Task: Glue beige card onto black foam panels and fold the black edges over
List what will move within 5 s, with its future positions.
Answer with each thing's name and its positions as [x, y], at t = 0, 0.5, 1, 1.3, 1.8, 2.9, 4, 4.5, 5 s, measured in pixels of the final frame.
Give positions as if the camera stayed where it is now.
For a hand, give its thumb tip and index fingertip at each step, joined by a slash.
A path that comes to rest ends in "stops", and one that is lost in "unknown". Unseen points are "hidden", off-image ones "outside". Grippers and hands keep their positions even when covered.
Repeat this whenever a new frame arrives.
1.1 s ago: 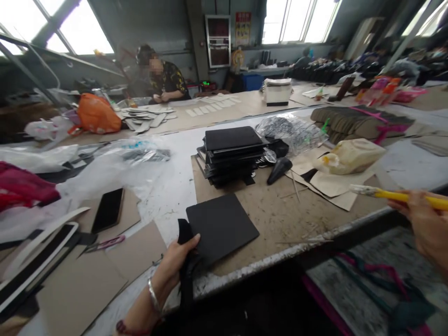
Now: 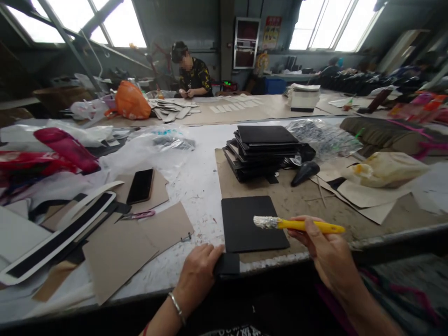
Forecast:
yellow-handled glue brush: [299, 225] [251, 212] [255, 224] [261, 233] [283, 234] [297, 207] [310, 231] [317, 232] [261, 233]
left hand: [208, 260]/[224, 246] [213, 253]/[224, 244] [214, 253]/[224, 245] [212, 263]/[228, 249] [215, 263]/[228, 249] [209, 263]/[229, 248] [213, 260]/[231, 248] [213, 260]/[230, 249] [211, 268]/[228, 252]
right hand: [306, 221]/[297, 220] [250, 204]/[249, 208] [253, 216]/[253, 220] [260, 224]/[259, 230] [282, 225]/[280, 231] [294, 197]/[293, 204] [306, 222]/[303, 229] [318, 221]/[316, 228] [263, 221]/[264, 228]

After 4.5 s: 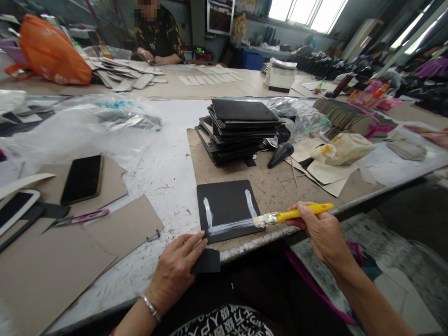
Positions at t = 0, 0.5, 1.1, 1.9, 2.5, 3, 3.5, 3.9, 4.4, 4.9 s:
yellow-handled glue brush: [294, 214] [240, 221] [266, 218] [262, 220] [290, 216] [233, 199] [225, 192] [231, 221] [244, 220] [242, 223]
left hand: [188, 255]/[207, 240] [186, 265]/[204, 244] [185, 265]/[204, 244] [187, 261]/[205, 244] [187, 260]/[205, 244] [187, 265]/[204, 244] stops
right hand: [296, 204]/[292, 210] [241, 210]/[242, 215] [266, 209]/[270, 213] [265, 206]/[270, 214] [292, 204]/[297, 211] [235, 189]/[234, 194] [224, 185]/[224, 190] [228, 213]/[228, 218] [240, 208]/[241, 215] [244, 209]/[246, 217]

